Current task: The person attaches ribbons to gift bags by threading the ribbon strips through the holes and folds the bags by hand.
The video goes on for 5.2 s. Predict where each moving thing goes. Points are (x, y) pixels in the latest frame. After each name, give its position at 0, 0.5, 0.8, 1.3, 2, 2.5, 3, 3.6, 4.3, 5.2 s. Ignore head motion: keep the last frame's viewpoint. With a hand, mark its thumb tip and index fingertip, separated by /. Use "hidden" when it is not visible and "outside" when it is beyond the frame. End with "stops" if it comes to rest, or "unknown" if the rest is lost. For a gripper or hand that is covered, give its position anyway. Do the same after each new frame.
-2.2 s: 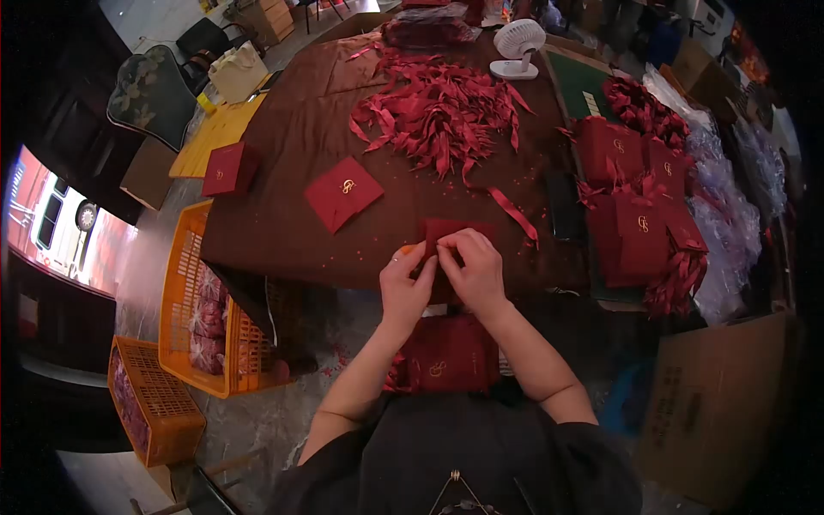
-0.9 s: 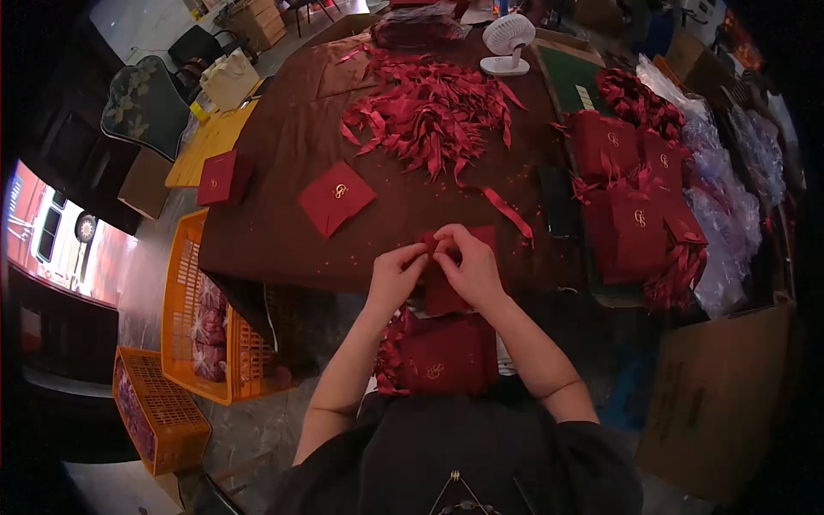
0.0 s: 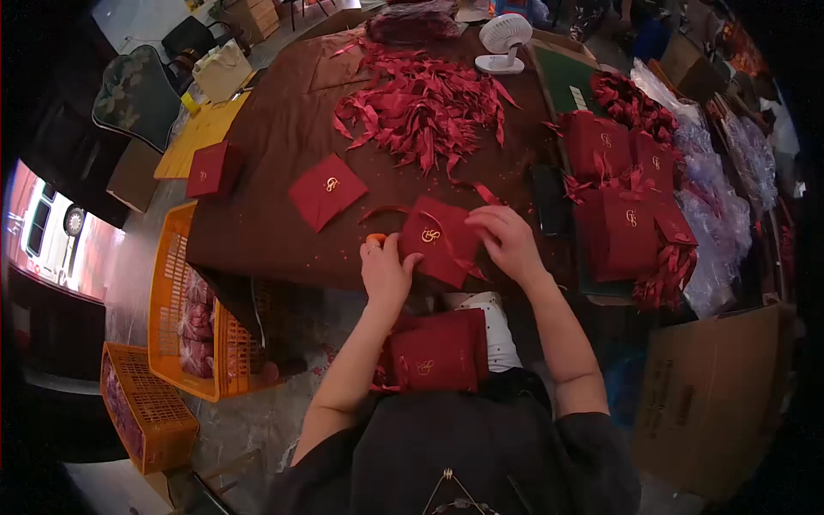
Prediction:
red gift bag with gold logo: (440, 241) (441, 240) (439, 237) (443, 234) (438, 232) (434, 228) (436, 228) (414, 236) (431, 224) (425, 248)
small orange threading tool: (375, 238) (367, 241) (375, 240) (378, 242) (380, 246) (372, 226) (311, 244) (276, 226) hidden hidden
red satin ribbon strip: (429, 221) (435, 224) (417, 216) (401, 217) (393, 220) (396, 219) (376, 238) (358, 234) (390, 180) (373, 226)
red satin ribbon strip: (487, 194) (487, 194) (487, 194) (487, 194) (487, 194) (487, 194) (487, 194) (487, 194) (499, 207) (473, 206)
left hand: (418, 256)/(393, 234) (418, 255)/(390, 242) (417, 254)/(394, 242) (406, 252)/(395, 241) (399, 260)/(398, 240) (389, 246)/(387, 238) (338, 249)/(334, 249) (330, 227)/(304, 203) (412, 221)/(397, 196) (403, 244)/(394, 225)
right hand: (482, 232)/(474, 219) (489, 284)/(479, 278) (442, 255)/(441, 247) (415, 250)/(416, 244) (408, 244)/(409, 238) (408, 245)/(414, 233) (429, 270)/(426, 248) (437, 225)/(440, 204) (508, 255)/(508, 247) (415, 233)/(417, 227)

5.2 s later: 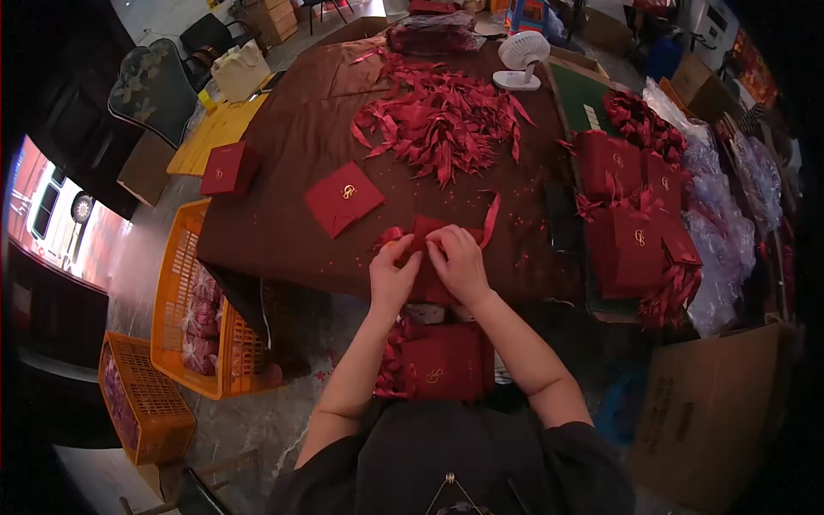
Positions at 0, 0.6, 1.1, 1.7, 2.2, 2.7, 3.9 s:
red gift bag with gold logo: (440, 260) (444, 265) (449, 271) (447, 269) (451, 268) (461, 254) (461, 254)
small orange threading tool: hidden (400, 251) (404, 255) (399, 229) (402, 269) (397, 254) hidden
red satin ribbon strip: (390, 236) (387, 248) (387, 257) (391, 246) (395, 238) hidden hidden
red satin ribbon strip: (491, 221) (491, 221) (491, 223) (496, 218) (430, 240) (460, 233) (433, 234)
left hand: (419, 255)/(411, 236) (424, 265)/(418, 241) (427, 268)/(422, 245) (412, 249)/(410, 240) (438, 285)/(422, 265) (439, 271)/(416, 254) (425, 277)/(419, 265)
right hand: (431, 245)/(434, 239) (432, 248)/(435, 243) (433, 251)/(434, 248) (441, 258)/(443, 241) (447, 254)/(452, 239) (508, 235)/(514, 231) (434, 276)/(434, 270)

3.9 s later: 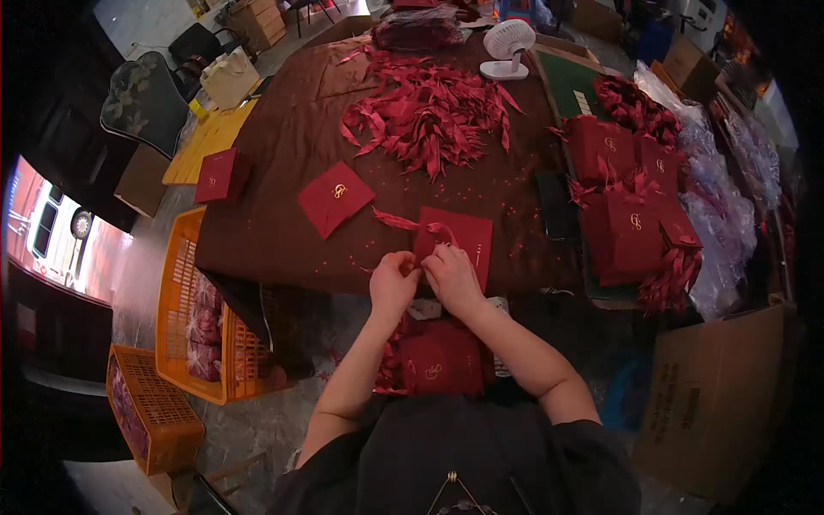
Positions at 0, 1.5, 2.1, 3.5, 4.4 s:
red gift bag with gold logo: (453, 247) (447, 236) (449, 234) (446, 363) (446, 354)
red gift bag with gold logo: (336, 200) (336, 200) (336, 200) (336, 200) (405, 244)
small orange threading tool: hidden (395, 260) (345, 234) (410, 366) (390, 237)
red satin ribbon strip: hidden (376, 269) (393, 262) (393, 337) hidden
red satin ribbon strip: (425, 228) (413, 226) (415, 224) (397, 331) hidden
left hand: (419, 272)/(412, 260) (416, 270)/(413, 254) (365, 249)/(363, 247) (420, 398)/(425, 381) (415, 260)/(404, 237)
right hand: (427, 270)/(427, 264) (423, 263)/(432, 259) (439, 254)/(447, 230) (457, 360)/(453, 353) (439, 175)/(436, 169)

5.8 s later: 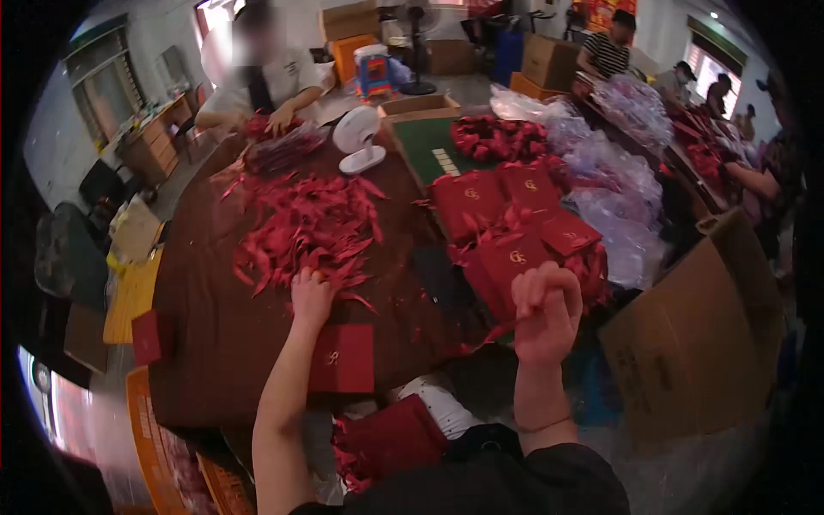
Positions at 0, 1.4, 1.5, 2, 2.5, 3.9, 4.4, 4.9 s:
red gift bag with gold logo: (341, 358) (343, 371) (346, 374) (348, 373) (360, 369) (371, 338) (374, 338) (362, 334)
small orange threading tool: hidden hidden hidden hidden (308, 377) (307, 335) (261, 350) (304, 356)
red satin ribbon strip: (496, 335) hidden hidden (334, 363) (335, 367) (333, 335) (310, 342) (342, 352)
left hand: (334, 290)/(328, 288) (314, 369)/(305, 361) (316, 369)/(308, 362) (327, 373)/(317, 365) (332, 376)/(323, 367) (328, 344)/(323, 337) (293, 352)/(274, 341) (331, 369)/(327, 351)
right hand: (556, 295)/(546, 277) (358, 365)/(353, 360) (350, 362)/(345, 355) (338, 366)/(335, 360) (340, 374)/(339, 367) (349, 351)/(347, 334) (347, 345)/(345, 326) (389, 396)/(365, 394)

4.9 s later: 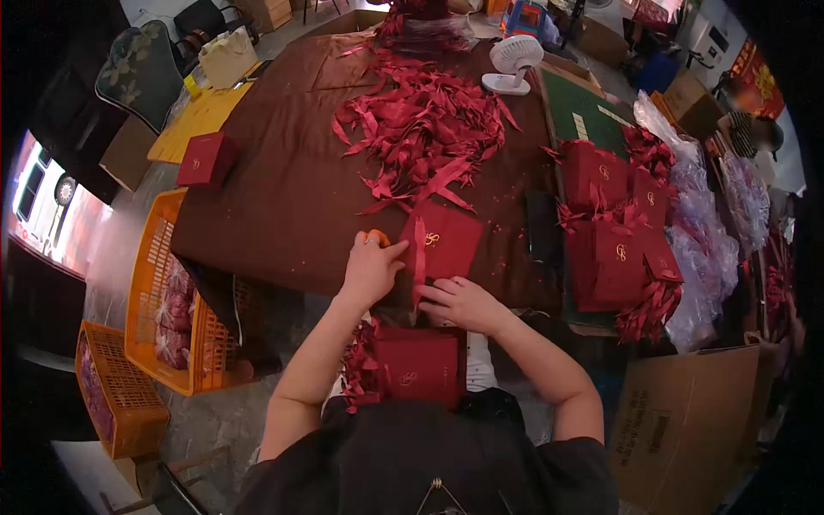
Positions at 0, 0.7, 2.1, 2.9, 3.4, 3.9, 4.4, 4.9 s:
red gift bag with gold logo: (440, 243) (433, 244) (433, 243) (436, 246) (435, 242) (435, 244) (434, 246) (429, 269)
small orange threading tool: (377, 237) hidden (374, 247) (376, 251) (371, 256) (377, 243) (315, 242) (300, 246)
red satin ribbon strip: (420, 251) (423, 226) (399, 220) (396, 217) (394, 222) (386, 225) (386, 241) (374, 258)
left hand: (399, 263)/(405, 243) (407, 259)/(394, 240) (403, 266)/(393, 249) (399, 265)/(393, 250) (387, 264)/(389, 251) (391, 263)/(390, 256) (327, 261)/(325, 258) (318, 266)/(319, 258)
right hand: (443, 318)/(422, 305) (466, 234)/(457, 220) (412, 258)/(413, 254) (409, 260)/(410, 255) (406, 254)/(406, 245) (411, 270)/(407, 246) (420, 270)/(443, 239) (449, 312)/(440, 282)

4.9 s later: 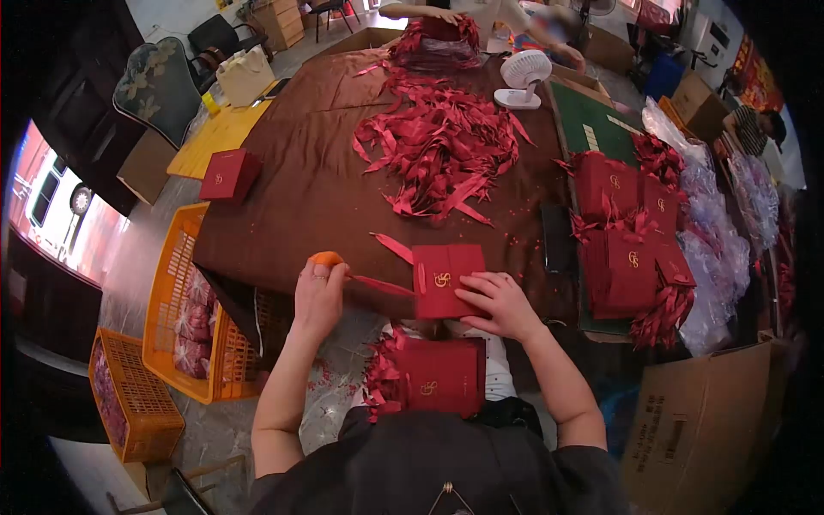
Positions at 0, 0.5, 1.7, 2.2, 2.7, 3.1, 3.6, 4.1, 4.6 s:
red gift bag with gold logo: (449, 281) (427, 276) (436, 279) (438, 285) (447, 293) (455, 295) (459, 289) (458, 287) (450, 274)
small orange threading tool: (326, 259) (350, 235) hidden (388, 263) (400, 270) (407, 277) (387, 252) (369, 228) (353, 207)
red satin ribbon strip: (397, 270) (385, 241) (383, 242) (386, 249) (390, 260) (389, 263) (386, 275) (389, 265) (412, 229)
red satin ribbon strip: (471, 212) (467, 210) (495, 263) (431, 271) (423, 260) (429, 260) (430, 264) (436, 258) (403, 231)
left hand: (342, 278)/(344, 270) (376, 253)/(367, 236) (409, 268)/(398, 256) (414, 272)/(404, 255) (423, 283)/(416, 264) (426, 288)/(419, 267) (426, 287)/(424, 269) (426, 279)/(428, 262) (372, 224)/(370, 221)
right hand: (469, 322)/(460, 293) (456, 238)/(465, 226) (483, 264)/(483, 248) (427, 262)/(428, 242) (432, 267)/(429, 255) (435, 270)/(437, 258) (439, 268)/(441, 259) (441, 264)/(453, 253) (446, 260)/(458, 235)

